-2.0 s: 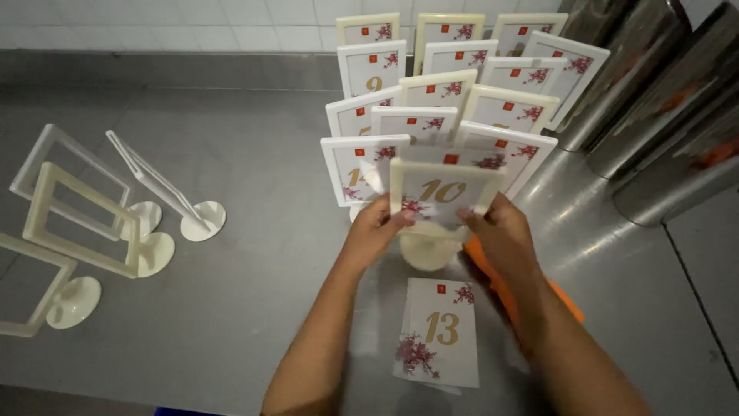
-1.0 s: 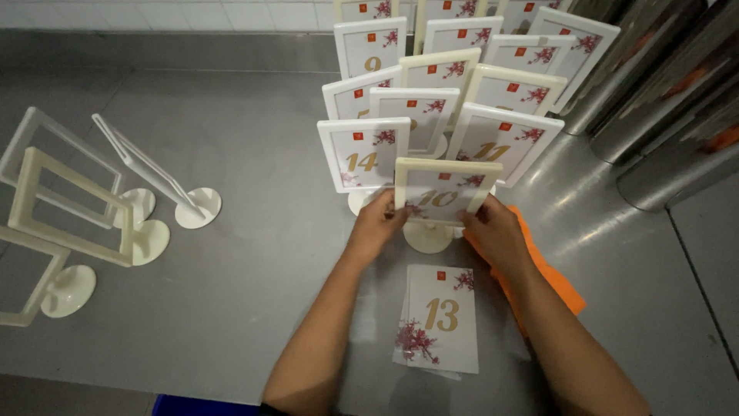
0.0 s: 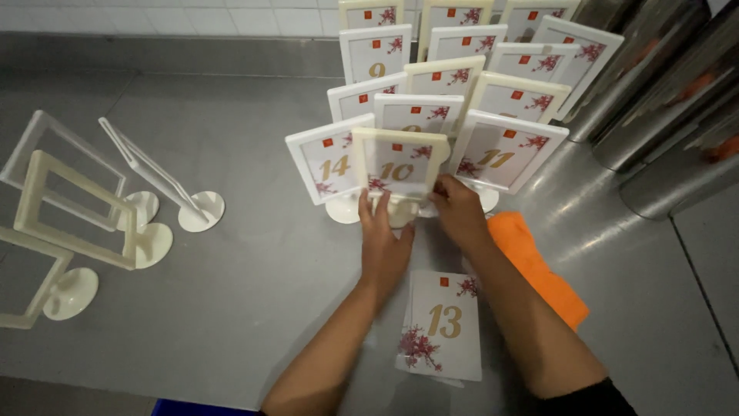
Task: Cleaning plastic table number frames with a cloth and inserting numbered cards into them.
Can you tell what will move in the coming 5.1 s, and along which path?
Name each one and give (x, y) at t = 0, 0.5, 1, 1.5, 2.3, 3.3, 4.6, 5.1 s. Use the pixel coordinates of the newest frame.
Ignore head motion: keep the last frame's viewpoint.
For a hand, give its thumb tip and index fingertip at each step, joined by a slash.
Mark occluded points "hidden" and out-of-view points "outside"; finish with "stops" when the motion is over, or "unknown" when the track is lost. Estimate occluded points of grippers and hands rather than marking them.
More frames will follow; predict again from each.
empty cream stand frame: (18, 277) (18, 277) outside outside (484, 225) (442, 235) stops
orange cloth: (537, 269) (547, 313) (582, 351) (581, 346) (601, 352) (572, 316) (480, 320) (489, 317)
left hand: (411, 224)/(387, 193) (256, 269)/(222, 245) outside outside (425, 227)/(441, 212) (391, 236)/(458, 207) stops
right hand: (428, 195)/(433, 188) (502, 299)/(494, 265) (540, 327)/(536, 292) (532, 327)/(532, 289) (522, 286)/(530, 247) (557, 327)/(565, 290) (497, 335)/(466, 301) (515, 339)/(481, 300)

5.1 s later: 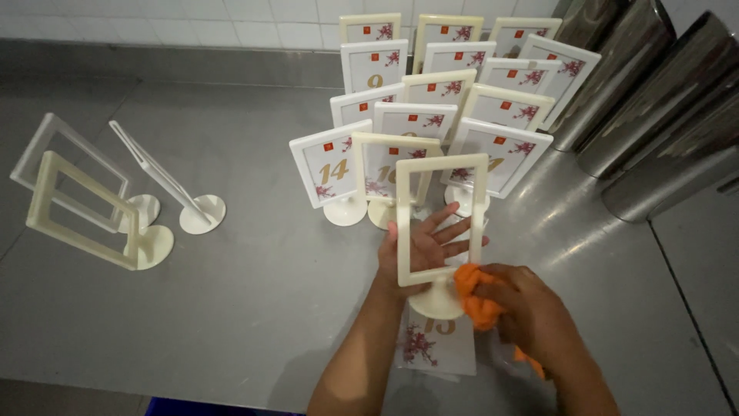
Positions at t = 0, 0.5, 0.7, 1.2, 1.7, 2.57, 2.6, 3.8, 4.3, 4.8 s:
empty cream stand frame: (441, 220) (448, 224) (445, 223) (440, 220) (448, 224) (444, 220) (445, 221) (450, 228) (457, 237) (458, 235)
orange cloth: (485, 303) (461, 313) (468, 310) (478, 305) (456, 291) (463, 285) (457, 288) (488, 268) (516, 248) (530, 242)
left hand: (390, 226)/(457, 206) (395, 227)/(464, 212) (394, 223)/(461, 211) (389, 222)/(457, 207) (402, 224)/(462, 210) (398, 221)/(459, 207) (398, 222)/(459, 208) (404, 222)/(466, 214) (408, 224)/(474, 223) (409, 217)/(472, 222)
right hand: (509, 326)/(477, 288) (478, 329)/(448, 304) (480, 332)/(461, 298) (510, 325)/(474, 292) (454, 314)/(449, 289) (474, 321)/(457, 285) (461, 323)/(451, 287) (487, 261)/(500, 236) (529, 281)/(507, 241) (548, 275)/(525, 231)

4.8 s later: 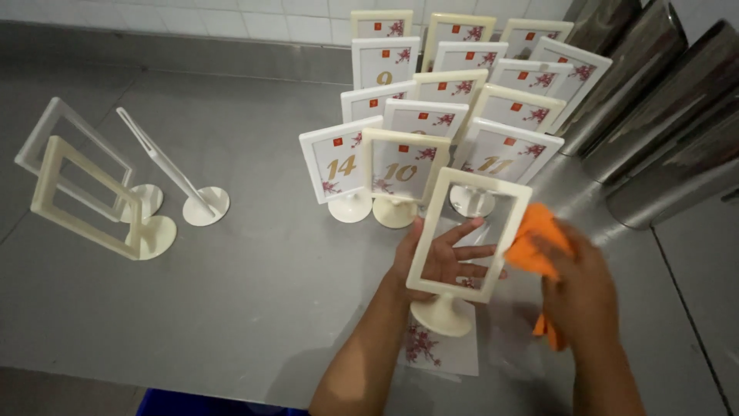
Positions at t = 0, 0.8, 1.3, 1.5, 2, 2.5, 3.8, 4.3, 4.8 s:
empty cream stand frame: (466, 236) (478, 241) (482, 245) (473, 240) (474, 237) (477, 239) (485, 248) (474, 239) (454, 224)
orange cloth: (539, 245) (525, 220) (491, 221) (528, 224) (552, 222) (447, 254) (468, 235) (440, 252) (439, 296)
left hand: (418, 216)/(481, 223) (434, 232)/(487, 225) (453, 235)/(490, 248) (426, 227)/(492, 225) (422, 223)/(491, 227) (453, 234)/(449, 236) (434, 222)/(483, 220) (470, 249)/(467, 238) (399, 215)/(469, 208)
right hand: (555, 279)/(534, 234) (529, 245)/(529, 204) (515, 250)/(500, 212) (538, 243)/(528, 208) (559, 241)/(558, 208) (467, 275)/(447, 248) (477, 270)/(470, 229) (453, 269)/(434, 250) (453, 303)/(418, 297)

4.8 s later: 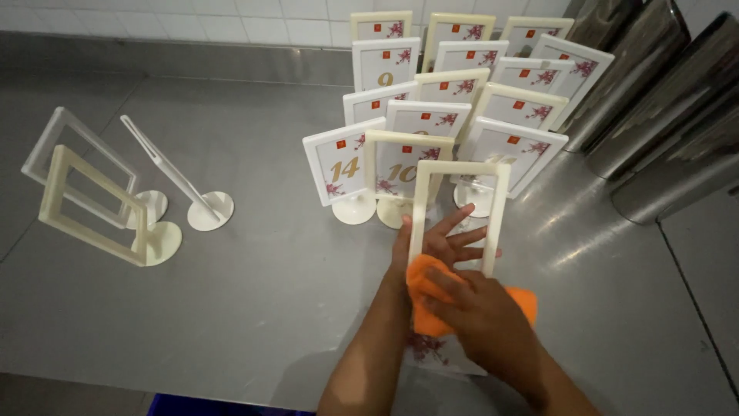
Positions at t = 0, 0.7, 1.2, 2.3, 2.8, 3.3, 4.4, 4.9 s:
empty cream stand frame: (457, 224) (459, 226) (456, 220) (472, 240) (457, 231) (462, 237) (446, 227) (445, 227)
orange cloth: (445, 297) (487, 294) (552, 297) (576, 318) (556, 292) (465, 321) (492, 309) (474, 307)
left hand: (403, 216)/(472, 208) (407, 218)/(476, 210) (404, 218)/(477, 207) (432, 227)/(508, 233) (399, 221)/(489, 222) (407, 229)/(487, 224) (392, 225)/(469, 207) (388, 224)/(463, 203)
right hand: (459, 303)/(423, 298) (517, 327)/(476, 292) (513, 306)/(525, 269) (507, 291)/(520, 260) (530, 310)/(538, 276) (493, 355)/(472, 318) (499, 327)/(482, 302) (484, 330)/(460, 308)

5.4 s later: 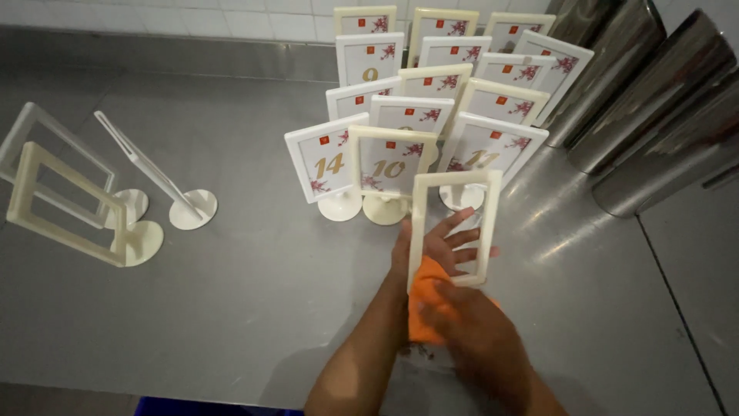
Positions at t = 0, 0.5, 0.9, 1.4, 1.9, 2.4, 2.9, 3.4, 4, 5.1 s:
empty cream stand frame: (453, 231) (458, 233) (448, 226) (459, 234) (468, 247) (476, 253) (469, 251) (470, 247) (486, 261) (488, 263)
orange cloth: (432, 302) (457, 291) (480, 288) (468, 292) (532, 238) (545, 250) (530, 263) (533, 269) (489, 235) (514, 230)
left hand: (403, 222)/(469, 211) (414, 223)/(477, 212) (396, 218)/(465, 202) (406, 223)/(472, 208) (416, 233)/(490, 222) (424, 234)/(491, 230) (416, 227)/(493, 230) (420, 228)/(490, 225) (437, 241)/(497, 245) (452, 247)/(508, 254)
right hand: (442, 319)/(432, 300) (456, 300)/(460, 286) (480, 306)/(475, 278) (478, 318)/(461, 293) (538, 278)/(529, 245) (546, 275)/(535, 250) (526, 296)/(526, 261) (522, 294)/(525, 265) (498, 260)/(492, 229) (515, 265)/(509, 226)

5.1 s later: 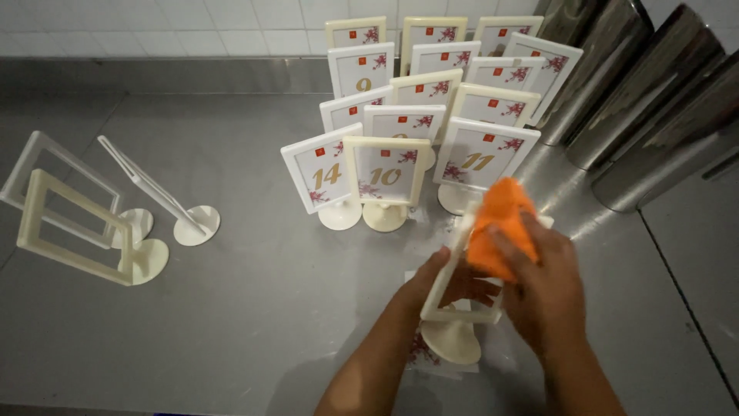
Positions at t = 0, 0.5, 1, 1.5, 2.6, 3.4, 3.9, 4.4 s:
empty cream stand frame: (482, 263) (475, 257) (483, 256) (474, 246) (473, 257) (468, 250) (470, 255) (465, 247)
orange cloth: (503, 230) (535, 228) (552, 218) (457, 307) (481, 217) (457, 271) (476, 218) (464, 242)
left hand: (445, 249)/(502, 254) (434, 239)/(499, 238) (434, 243)/(506, 236) (422, 224)/(495, 229) (429, 227)/(495, 249) (421, 230)/(492, 241) (431, 228)/(480, 239) (409, 221)/(479, 231)
right hand: (507, 264)/(498, 226) (545, 267)/(527, 230) (552, 251)/(569, 207) (437, 308)/(431, 310) (482, 256)/(474, 218) (456, 276)/(459, 260) (477, 249)/(450, 223) (445, 259)/(437, 227)

